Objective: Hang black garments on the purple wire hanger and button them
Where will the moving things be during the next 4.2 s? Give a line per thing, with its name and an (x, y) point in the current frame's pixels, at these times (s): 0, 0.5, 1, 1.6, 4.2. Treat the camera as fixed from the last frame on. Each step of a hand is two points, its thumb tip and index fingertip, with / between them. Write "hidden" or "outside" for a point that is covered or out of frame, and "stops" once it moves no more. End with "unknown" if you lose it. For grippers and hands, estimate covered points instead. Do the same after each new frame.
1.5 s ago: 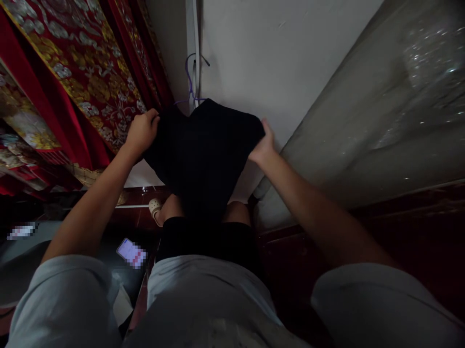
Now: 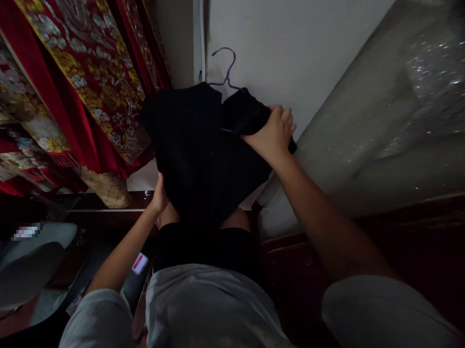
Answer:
black garment: (207, 155) (200, 161) (200, 161) (221, 151) (224, 150)
purple wire hanger: (225, 100) (213, 118) stops
left hand: (165, 169)/(177, 170) (191, 200)/(186, 198) (189, 200)/(183, 195) (219, 197)/(220, 194) (190, 170)/(183, 178)
right hand: (239, 132)/(265, 111) (236, 166)/(242, 166) (213, 184)/(216, 194) (221, 187)/(218, 198) (212, 167)/(214, 176)

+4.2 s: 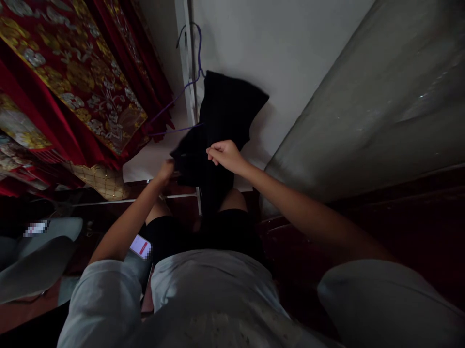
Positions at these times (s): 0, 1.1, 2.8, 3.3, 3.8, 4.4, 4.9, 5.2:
black garment: (218, 130) (208, 169) (208, 153) (207, 150) (209, 141) (189, 172) (196, 126) (209, 137)
purple wire hanger: (200, 95) (200, 95) (193, 93) (195, 96) (185, 68) (147, 135) (162, 124) (172, 116)
left hand: (185, 156)/(178, 166) (199, 185)/(199, 191) (165, 90)/(168, 96) (163, 101)/(159, 107) (163, 60)/(183, 70) (146, 110)/(142, 108) (178, 150)/(179, 133) (196, 162)/(194, 159)
right hand: (206, 151)/(209, 160) (207, 131)/(199, 118) (225, 130)/(232, 117) (266, 92)/(247, 115) (219, 147)/(207, 118) (213, 120)/(215, 129) unknown

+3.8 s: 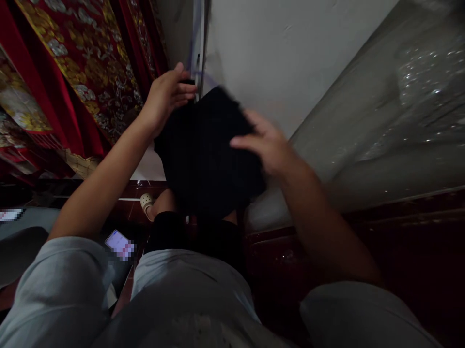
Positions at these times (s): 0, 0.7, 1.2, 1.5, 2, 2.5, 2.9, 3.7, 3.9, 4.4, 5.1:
black garment: (207, 150) (184, 175) (197, 134) (207, 147) (205, 146) (202, 145) (200, 146) (203, 143) (204, 148) (196, 152) (196, 151)
purple wire hanger: (198, 85) (155, 135) (168, 128) (178, 123) (198, 112) stops
left hand: (177, 72)/(193, 84) (155, 111)/(150, 109) (176, 153)/(180, 138) (191, 167)/(190, 165) (197, 190)/(193, 177) (195, 194)/(195, 187) (192, 195)/(194, 187) (207, 174)/(210, 164) (206, 124)/(206, 111) (194, 122)/(189, 125) (197, 109)/(196, 121)
right hand: (215, 156)/(209, 129) (212, 132)/(213, 140) unknown

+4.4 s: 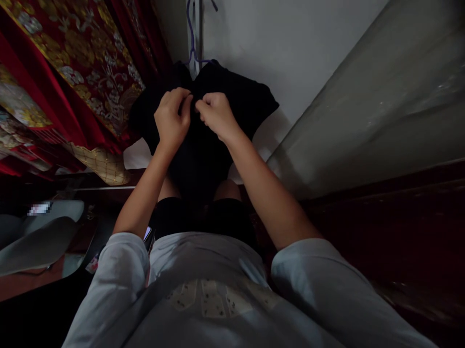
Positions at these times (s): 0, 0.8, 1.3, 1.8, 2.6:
black garment: (200, 130) (199, 129) (205, 131) (204, 131) (211, 149)
left hand: (194, 96)/(189, 101) (196, 78)/(196, 94) (207, 68)/(202, 78) (154, 137)/(151, 143) (190, 170)/(181, 171)
right hand: (191, 99)/(199, 107) (195, 95)/(203, 106) (207, 103)/(210, 112) (210, 124)/(217, 128) (210, 106)/(209, 105)

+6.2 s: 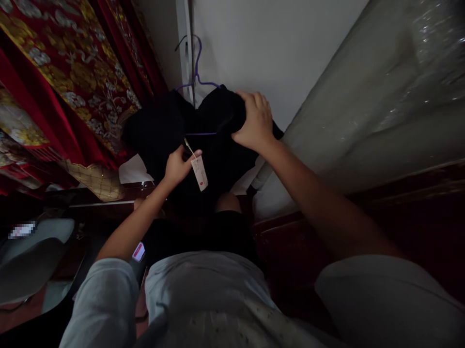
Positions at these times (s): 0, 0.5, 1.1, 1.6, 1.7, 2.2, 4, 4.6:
black garment: (202, 145) (196, 138) (207, 139) (203, 137) (203, 137) (206, 135) (205, 142) (202, 174)
left hand: (197, 150)/(192, 156) (186, 175)/(183, 187) (207, 192)/(204, 190) (206, 193)/(203, 188) (204, 192)/(202, 189) (217, 196)/(218, 196) (163, 147)/(155, 159) (211, 153)/(205, 127)
right hand: (233, 126)/(236, 95) (201, 168)/(206, 172) (212, 193)/(214, 202) (203, 190)/(206, 196) (204, 190)/(206, 194) (223, 183)/(223, 184) (202, 139)/(204, 142) (197, 142)/(197, 142)

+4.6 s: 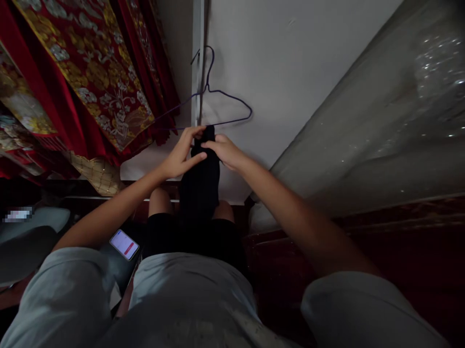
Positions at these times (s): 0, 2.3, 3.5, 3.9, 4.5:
black garment: (200, 179) (213, 143) (197, 138) (202, 136) (200, 150)
purple wire hanger: (206, 104) (207, 91) hidden hidden hidden
left hand: (211, 159)/(208, 134) (181, 83)/(180, 79) (147, 112)/(136, 108) (183, 139)/(168, 132) (177, 178)/(172, 182)
right hand: (199, 147)/(199, 147) (258, 99)/(252, 107) unknown

